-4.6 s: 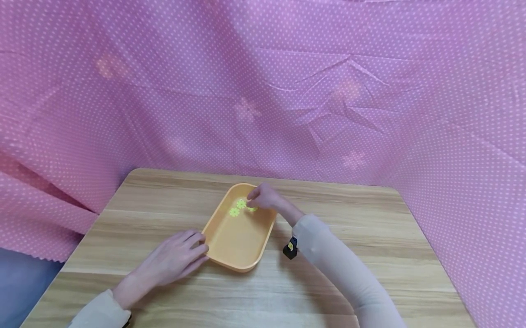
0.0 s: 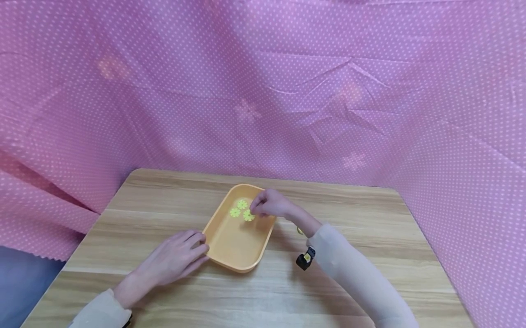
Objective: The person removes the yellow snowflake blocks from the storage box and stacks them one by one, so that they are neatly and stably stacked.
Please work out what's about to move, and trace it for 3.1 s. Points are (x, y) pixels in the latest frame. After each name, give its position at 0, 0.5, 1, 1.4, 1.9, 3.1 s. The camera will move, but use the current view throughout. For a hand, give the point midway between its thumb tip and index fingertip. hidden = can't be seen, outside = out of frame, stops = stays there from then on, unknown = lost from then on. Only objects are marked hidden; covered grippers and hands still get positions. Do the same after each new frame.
yellow snowflake block: (248, 215) (255, 214) (270, 213) (284, 217) (297, 220) (303, 226)
right hand: (248, 212) (256, 211) (270, 210) (285, 214) (297, 219) (303, 225)

